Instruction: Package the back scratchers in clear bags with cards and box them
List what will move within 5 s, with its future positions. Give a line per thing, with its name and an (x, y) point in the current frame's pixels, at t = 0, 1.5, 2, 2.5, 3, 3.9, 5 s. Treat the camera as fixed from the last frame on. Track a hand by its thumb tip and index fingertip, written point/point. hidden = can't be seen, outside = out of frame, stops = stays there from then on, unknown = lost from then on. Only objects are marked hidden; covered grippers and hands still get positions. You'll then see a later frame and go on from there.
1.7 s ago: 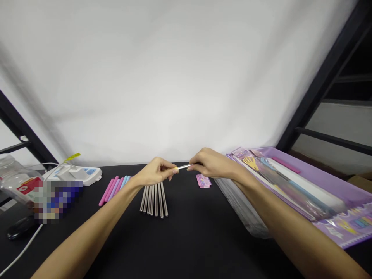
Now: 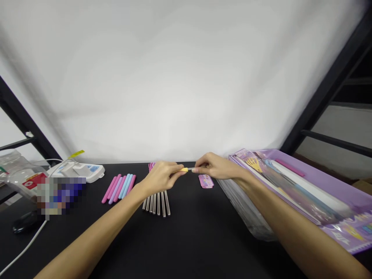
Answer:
yellow telescopic back scratcher: (189, 170) (174, 159) (166, 154) (156, 150) (171, 158) (186, 165) (166, 161)
left hand: (185, 172)/(180, 179) (166, 160)/(162, 163) (164, 155)/(161, 155) (151, 150)/(150, 151) (167, 158)/(165, 159) (184, 170)/(180, 171) (161, 161)/(159, 164)
right hand: (192, 172)/(205, 176) (204, 160)/(216, 167) (202, 163)/(220, 164) (211, 159)/(222, 161) (206, 162)/(214, 163) (190, 173)/(194, 173) (208, 164)/(216, 165)

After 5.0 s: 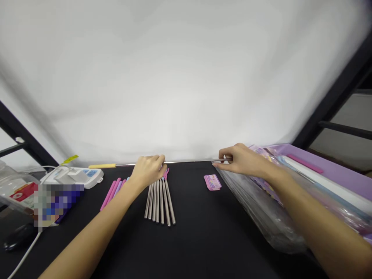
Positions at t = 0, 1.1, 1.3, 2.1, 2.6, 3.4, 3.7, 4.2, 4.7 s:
yellow telescopic back scratcher: (169, 162) (187, 161) (189, 162) (196, 170) (196, 170) (193, 172) (196, 175) (192, 171) (186, 168)
long clear plastic bag: hidden hidden hidden hidden hidden (228, 164) (223, 158) (222, 136) (229, 128)
left hand: (163, 162)/(161, 164) (173, 166)/(171, 166) (174, 165)/(172, 164) (189, 171)/(185, 173) (190, 172)/(186, 175) (189, 176)/(183, 182) (190, 181)/(185, 185) (187, 176)/(181, 183) (181, 173)/(176, 177)
right hand: (215, 164)/(224, 165) (210, 163)/(211, 162) (212, 160)/(210, 160) (240, 181)/(242, 177) (247, 177)/(244, 177) (218, 163)/(205, 153) (212, 154)/(211, 139) (213, 158)/(211, 153) (214, 145)/(220, 151)

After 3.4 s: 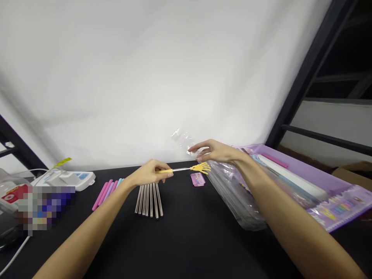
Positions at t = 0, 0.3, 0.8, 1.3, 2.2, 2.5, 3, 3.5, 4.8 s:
yellow telescopic back scratcher: (179, 170) (181, 173) (178, 170) (174, 167) (177, 159) (178, 159) (183, 158) (189, 153) (192, 156)
long clear plastic bag: (208, 162) (205, 157) (202, 138) (208, 131) (205, 142) (207, 140) (199, 147) (192, 151) (192, 158)
left hand: (174, 173)/(170, 180) (175, 177)/(173, 182) (173, 173)/(169, 181) (168, 171)/(164, 176) (174, 165)/(172, 168) (170, 170)/(172, 159) (174, 170)/(172, 173) (175, 174)/(177, 170) (177, 193)/(180, 183)
right hand: (199, 161)/(189, 153) (195, 153)/(195, 141) (195, 156)/(194, 153) (197, 146)/(202, 151) (185, 152)/(184, 156) (185, 156)/(184, 158) (188, 149)/(187, 149) (193, 140)/(193, 143) (191, 148)/(192, 148)

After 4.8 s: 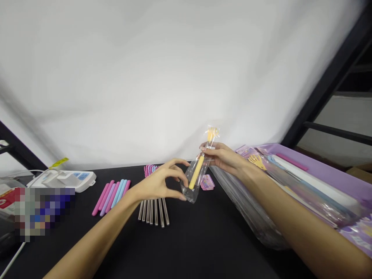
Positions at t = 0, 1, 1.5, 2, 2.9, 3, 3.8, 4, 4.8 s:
yellow telescopic back scratcher: (202, 158) (192, 168) (190, 168) (194, 166) (203, 158) (207, 158) (205, 161) (203, 161) (169, 179)
long clear plastic bag: (202, 160) (196, 154) (191, 156) (198, 151) (206, 150) (207, 153) (204, 157) (202, 158) (171, 182)
left hand: (186, 202)/(189, 190) (195, 187)/(195, 185) (195, 184)/(195, 184) (193, 186)/(194, 185) (191, 205)/(197, 187) (190, 198)/(195, 194) (197, 184)/(189, 169) (196, 181)/(190, 173) (185, 173)/(182, 156)
right hand: (200, 149)/(201, 148) (188, 146)/(189, 152) (181, 152)/(182, 159) (189, 147)/(190, 152) (203, 133)/(206, 136) (207, 132)/(211, 135) (206, 138)/(207, 138) (206, 137)/(206, 138) (196, 157)/(196, 155)

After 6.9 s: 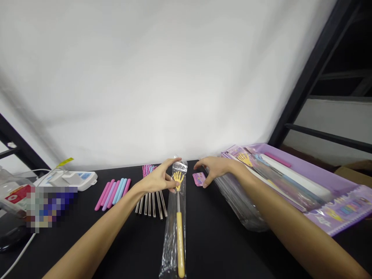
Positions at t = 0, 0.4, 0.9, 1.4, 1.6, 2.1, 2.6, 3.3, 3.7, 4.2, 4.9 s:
yellow telescopic back scratcher: (179, 216) (180, 218) (179, 219) (180, 221) stops
small pink printed card: (199, 179) (199, 178) (199, 178) (195, 173) (194, 166) (185, 162) (188, 155) (189, 156) (189, 158) (191, 159) (191, 153)
left hand: (182, 184)/(181, 160) (182, 186)/(181, 161) (182, 187)/(181, 161) (183, 190)/(181, 161) (184, 189)/(181, 161) (186, 189)/(179, 158) (186, 189)/(181, 152) stops
right hand: (205, 188)/(194, 170) (202, 184)/(195, 173) (205, 184)/(193, 172) (200, 174)/(190, 165) (196, 166)/(194, 164) (185, 158)/(187, 159) (185, 155)/(191, 153) (188, 157)/(195, 155) (188, 156)/(194, 157) (191, 160)/(196, 157) (192, 152)/(190, 146)

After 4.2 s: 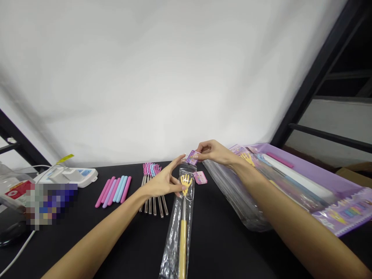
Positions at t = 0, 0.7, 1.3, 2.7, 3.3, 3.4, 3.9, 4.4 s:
yellow telescopic back scratcher: (184, 222) (184, 219) (184, 219) (185, 218) (184, 211) (184, 210) (189, 185) (242, 160)
long clear plastic bag: (180, 221) (180, 217) (180, 217) (181, 216) (180, 210) (181, 209) (188, 187) (241, 162)
small pink printed card: (192, 157) (193, 152) (188, 153) (188, 157) (185, 159) (185, 158) (171, 142) (214, 124)
left hand: (187, 189)/(184, 152) (187, 187)/(182, 150) (187, 186)/(181, 149) (188, 183)/(180, 147) (186, 178)/(177, 146) (185, 178)/(176, 145) (180, 160)/(165, 137) (218, 141)/(205, 128)
right hand: (192, 158)/(198, 156) (194, 150)/(192, 144) (190, 152)/(193, 153) (190, 155)/(189, 151) (188, 152)/(188, 156) (187, 152)/(190, 153) (184, 166)/(193, 163) (230, 155)/(234, 150)

